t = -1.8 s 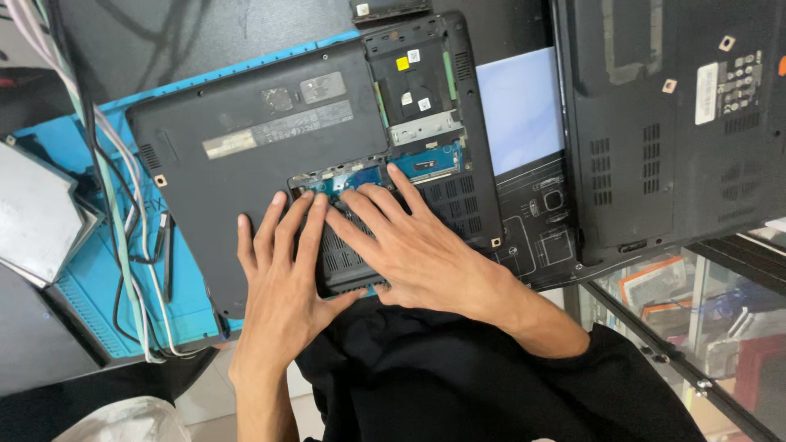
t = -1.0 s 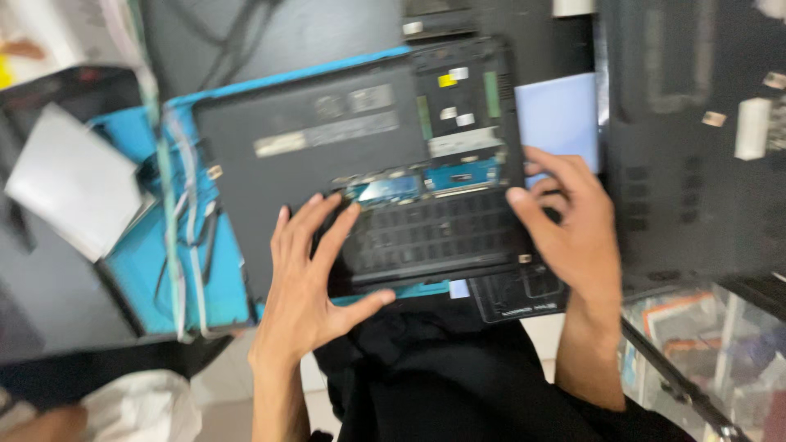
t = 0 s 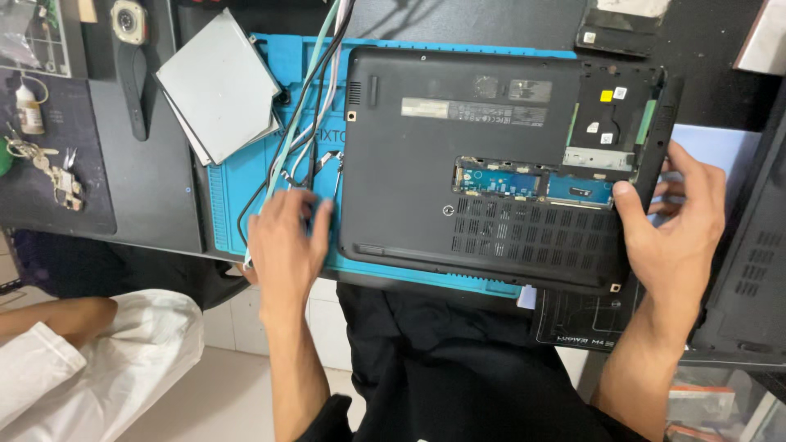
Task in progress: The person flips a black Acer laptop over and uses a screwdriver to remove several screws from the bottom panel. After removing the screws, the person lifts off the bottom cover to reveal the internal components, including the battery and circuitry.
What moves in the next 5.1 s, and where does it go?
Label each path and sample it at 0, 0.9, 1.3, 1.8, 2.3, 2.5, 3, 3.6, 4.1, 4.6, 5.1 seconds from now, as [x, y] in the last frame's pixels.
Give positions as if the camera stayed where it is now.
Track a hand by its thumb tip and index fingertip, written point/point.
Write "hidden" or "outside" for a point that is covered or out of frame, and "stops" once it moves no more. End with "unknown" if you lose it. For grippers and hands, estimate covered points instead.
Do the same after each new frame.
thin black-handled screwdriver: hidden [310, 184] [608, 111] hidden hidden hidden hidden hidden hidden hidden hidden
left hand: [326, 205]/[310, 201] [312, 190]/[302, 183] [591, 125]/[615, 97] [677, 128]/[685, 107] [785, 180]/outside [776, 178]/outside [765, 174]/outside [776, 157]/outside [767, 156]/[781, 149] [748, 202]/[773, 145] [740, 220]/[771, 138]
right hand: [619, 192]/[659, 151] [625, 190]/[681, 142] [627, 188]/[684, 146] [630, 188]/[681, 150] [634, 182]/[671, 168] [638, 186]/[676, 173] [631, 209]/[696, 177] [634, 212]/[686, 179] [623, 207]/[702, 169] [611, 204]/[694, 167] [620, 201]/[707, 170]

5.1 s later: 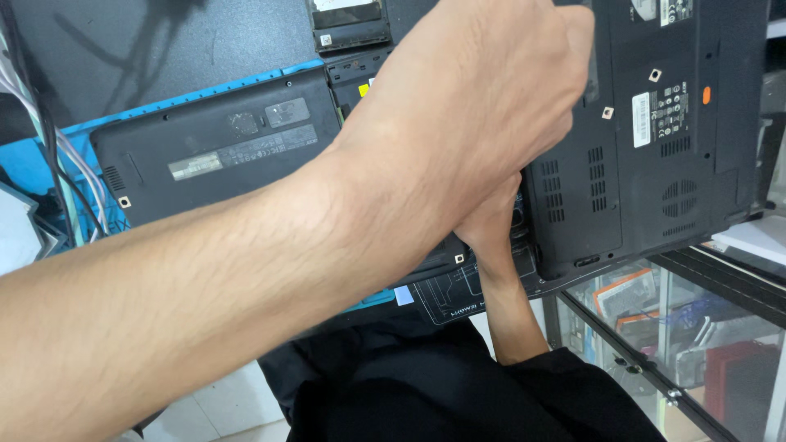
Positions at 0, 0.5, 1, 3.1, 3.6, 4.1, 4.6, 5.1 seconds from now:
left hand: [468, 195]/[432, 131] [373, 74]/[369, 98] [318, 56]/[334, 28] unknown
right hand: [422, 190]/[474, 135] [425, 159]/[450, 133] [430, 129]/[436, 115] [403, 142]/[434, 119] [401, 142]/[429, 110] [403, 141]/[429, 111] [401, 143]/[429, 112] [402, 149]/[427, 118]

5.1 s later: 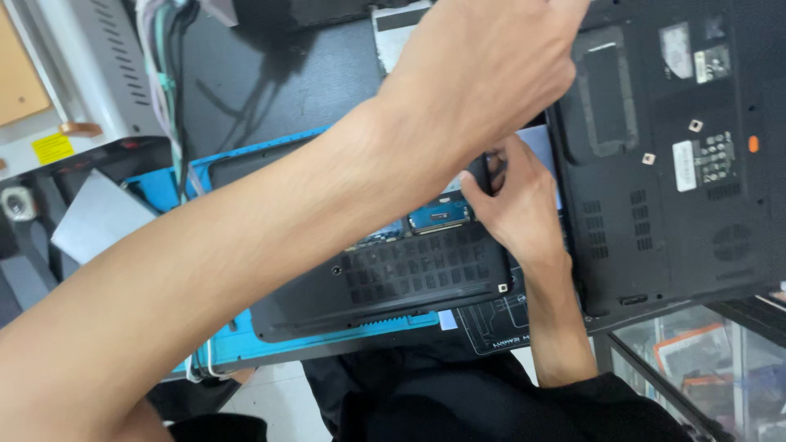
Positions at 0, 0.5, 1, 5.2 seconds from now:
left hand: [499, 50]/[487, 64] [523, 30]/[494, 55] [483, 72]/[475, 75] [338, 134]/[336, 124]

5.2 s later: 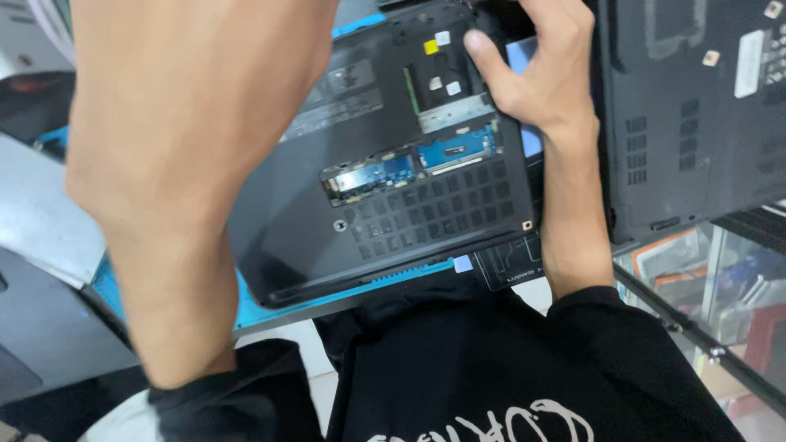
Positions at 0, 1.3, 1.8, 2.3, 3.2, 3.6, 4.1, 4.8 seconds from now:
thin black-handled screwdriver: hidden [62, 212] [31, 263] outside outside outside outside [36, 167]
left hand: [302, 23]/[298, 7] [50, 232]/[26, 236] [25, 273]/outside [16, 285]/[1, 266] outside outside unknown

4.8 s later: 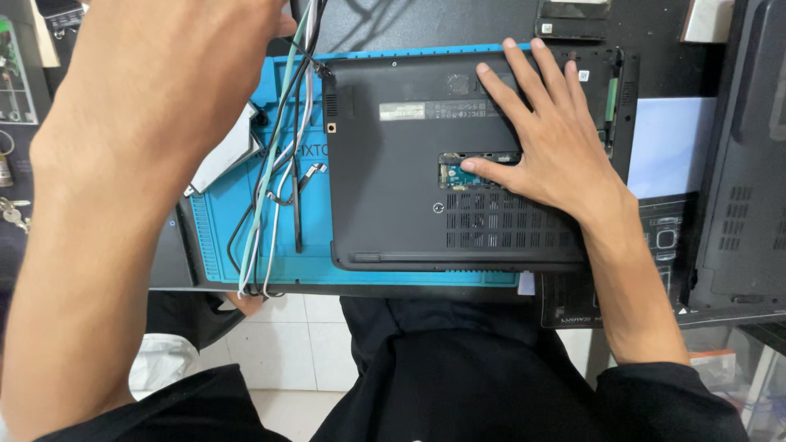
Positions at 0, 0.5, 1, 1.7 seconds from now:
left hand: [248, 8]/[242, 13] [256, 9]/outside unknown

